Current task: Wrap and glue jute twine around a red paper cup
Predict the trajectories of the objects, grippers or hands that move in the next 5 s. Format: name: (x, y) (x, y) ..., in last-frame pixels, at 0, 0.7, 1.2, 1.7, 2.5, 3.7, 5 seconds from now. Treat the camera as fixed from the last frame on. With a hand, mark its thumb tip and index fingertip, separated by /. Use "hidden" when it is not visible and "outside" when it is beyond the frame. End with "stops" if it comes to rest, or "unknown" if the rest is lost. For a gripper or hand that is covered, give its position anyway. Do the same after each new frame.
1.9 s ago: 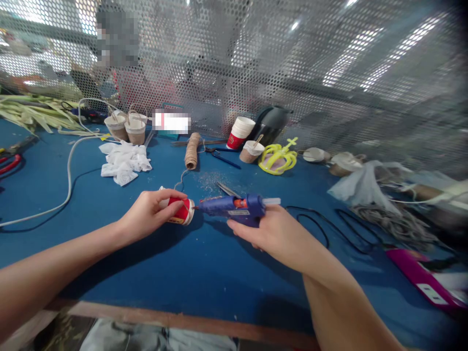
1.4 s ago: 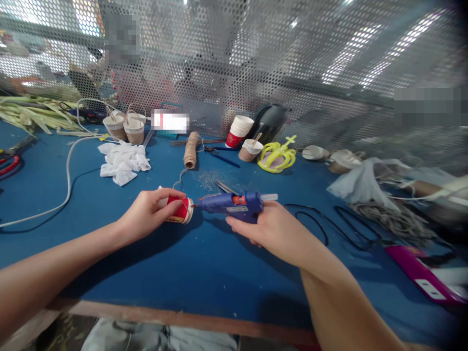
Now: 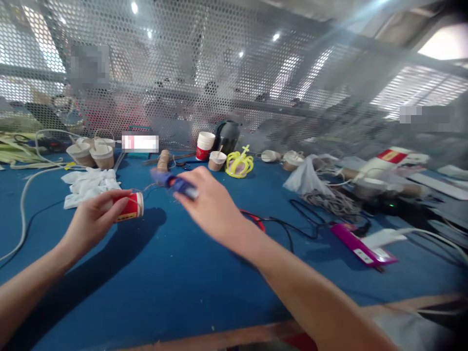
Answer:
red paper cup: (128, 207) (143, 220) (145, 228) (146, 235) (146, 235) (137, 221) (138, 220)
blue hot glue gun: (174, 183) (191, 186) (199, 187) stops
jute twine strand: (148, 185) (148, 185) (155, 203) (164, 205) (163, 203) (147, 197) (154, 200)
left hand: (130, 201)/(133, 197) (142, 217)/(150, 209) (146, 223)/(149, 200) (149, 223)/(153, 204) (149, 230)/(154, 209) (139, 206)/(142, 197) (137, 209)/(143, 192)
right hand: (182, 189)/(178, 184) (176, 188)/(180, 195) (152, 208)/(155, 208) (162, 208)/(165, 208) (161, 213)/(167, 214) (162, 210)/(161, 216) (160, 223)/(163, 227)

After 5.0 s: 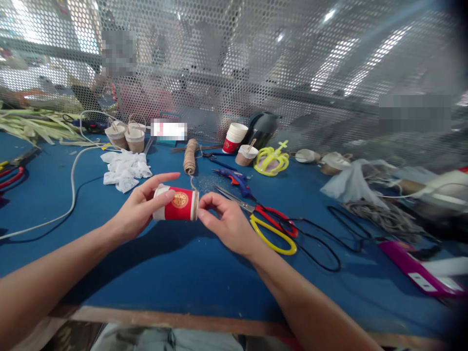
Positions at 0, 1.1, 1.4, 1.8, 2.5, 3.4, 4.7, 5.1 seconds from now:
red paper cup: (176, 204) (188, 223) (190, 230) (186, 227) (177, 208) stops
blue hot glue gun: (236, 179) (236, 179) (236, 179) (236, 179) (238, 168) (231, 208) (232, 214) (230, 207)
jute twine strand: (194, 186) (196, 192) (192, 195) (179, 183) stops
left hand: (178, 193)/(180, 178) (188, 224)/(198, 218) (188, 231)/(198, 225) (189, 220)/(196, 220) (180, 202)/(185, 204) (181, 205)/(186, 205) stops
right hand: (198, 210)/(201, 214) (195, 206)/(197, 206) (191, 211)/(191, 207) (197, 198)/(202, 204) (239, 180)/(238, 175) (221, 222)/(223, 223) (223, 225)/(229, 234) (223, 220)/(226, 228)

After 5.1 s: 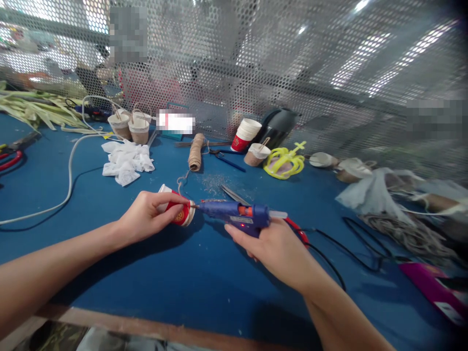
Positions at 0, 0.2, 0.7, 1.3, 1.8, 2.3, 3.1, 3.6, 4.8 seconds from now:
blue hot glue gun: (238, 214) (237, 211) (238, 212) (239, 216) (241, 224) (238, 212) (239, 211) (240, 216) (233, 206)

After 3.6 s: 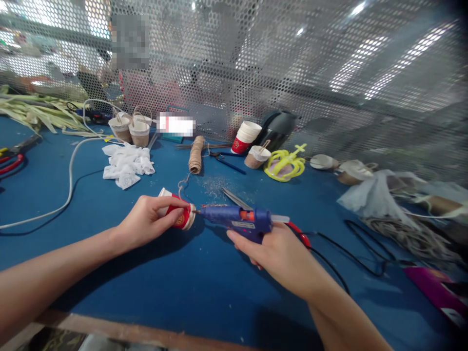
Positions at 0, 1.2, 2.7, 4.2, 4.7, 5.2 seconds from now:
red paper cup: (178, 211) (177, 212) (180, 211) (178, 209) (177, 209) (184, 219)
blue hot glue gun: (241, 219) (233, 209) (259, 220) (266, 170) (242, 182) (246, 186)
jute twine strand: (182, 183) (182, 183) (182, 183) (182, 183) (182, 183) (208, 193)
left hand: (181, 209)/(190, 209) (179, 215)/(190, 214) (180, 219)/(189, 214) (180, 218)/(188, 212) (180, 222)/(190, 217) (183, 221)/(194, 211)
right hand: (230, 230)/(230, 235) (225, 221)/(233, 234) (243, 233)/(251, 247) (255, 180)/(259, 184) (237, 179)/(238, 186) (208, 191)/(207, 192)

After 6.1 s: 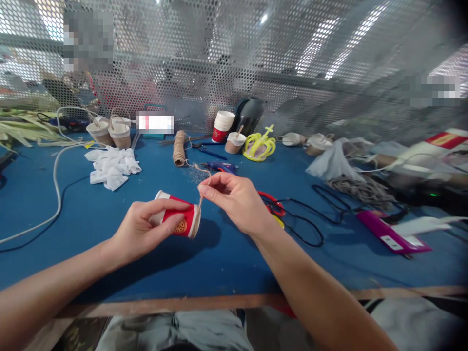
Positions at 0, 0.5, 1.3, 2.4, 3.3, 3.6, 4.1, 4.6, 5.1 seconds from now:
red paper cup: (178, 215) (177, 216) (177, 216) (172, 202) (172, 203) (173, 203) (183, 216) (176, 215) (174, 207)
jute twine strand: (202, 187) (200, 189) (200, 189) (190, 187) (192, 189) (193, 188) (180, 185) (170, 179) (170, 179)
left hand: (179, 215)/(188, 210) (177, 219)/(187, 214) (178, 223)/(189, 220) (177, 210)/(181, 199) (177, 208)/(183, 197) (177, 208)/(184, 198) (180, 224)/(194, 206) (175, 210)/(183, 206) (177, 208)/(183, 200)
right hand: (198, 187)/(201, 190) (196, 191)/(197, 194) (193, 195)/(195, 199) (189, 200)/(193, 205) (190, 206)/(196, 209) (191, 204)/(195, 207) (196, 185)/(182, 195) (215, 168)/(209, 177) (228, 177)/(228, 173)

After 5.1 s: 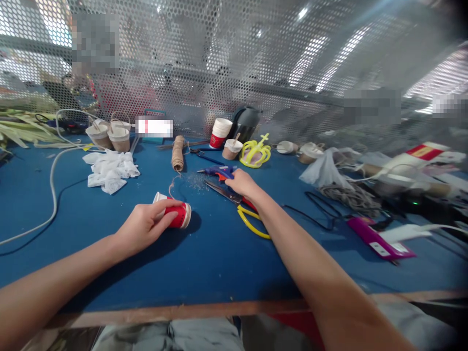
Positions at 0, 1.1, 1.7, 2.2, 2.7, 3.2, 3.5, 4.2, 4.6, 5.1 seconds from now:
blue hot glue gun: (222, 175) (226, 201) (226, 201) (227, 204) (228, 205) (227, 206) (226, 202) (220, 196) stops
right hand: (225, 183)/(225, 179) (218, 212)/(226, 222) (220, 212)/(220, 218) (221, 214)/(220, 219) (222, 214)/(219, 218) (220, 215)/(224, 223) (219, 211)/(219, 216) (216, 207)/(227, 220) (219, 209)/(228, 223) (218, 210)/(232, 222)

